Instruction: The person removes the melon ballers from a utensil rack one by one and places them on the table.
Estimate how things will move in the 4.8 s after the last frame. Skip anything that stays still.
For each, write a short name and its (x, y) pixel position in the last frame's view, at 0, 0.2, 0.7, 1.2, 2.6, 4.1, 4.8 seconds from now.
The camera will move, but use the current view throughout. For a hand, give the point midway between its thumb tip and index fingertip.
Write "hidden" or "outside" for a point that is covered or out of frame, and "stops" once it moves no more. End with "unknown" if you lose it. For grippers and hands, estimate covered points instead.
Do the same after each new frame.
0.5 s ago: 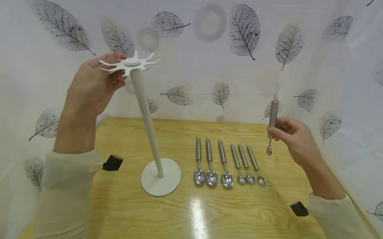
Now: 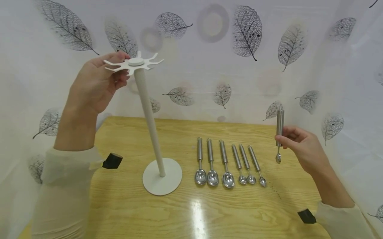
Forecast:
small steel melon baller: (279, 135) (282, 136) (287, 141) (283, 149) (271, 168) stops
right hand: (276, 136) (278, 138) (284, 140) (279, 147) (267, 164) (267, 165) (269, 160)

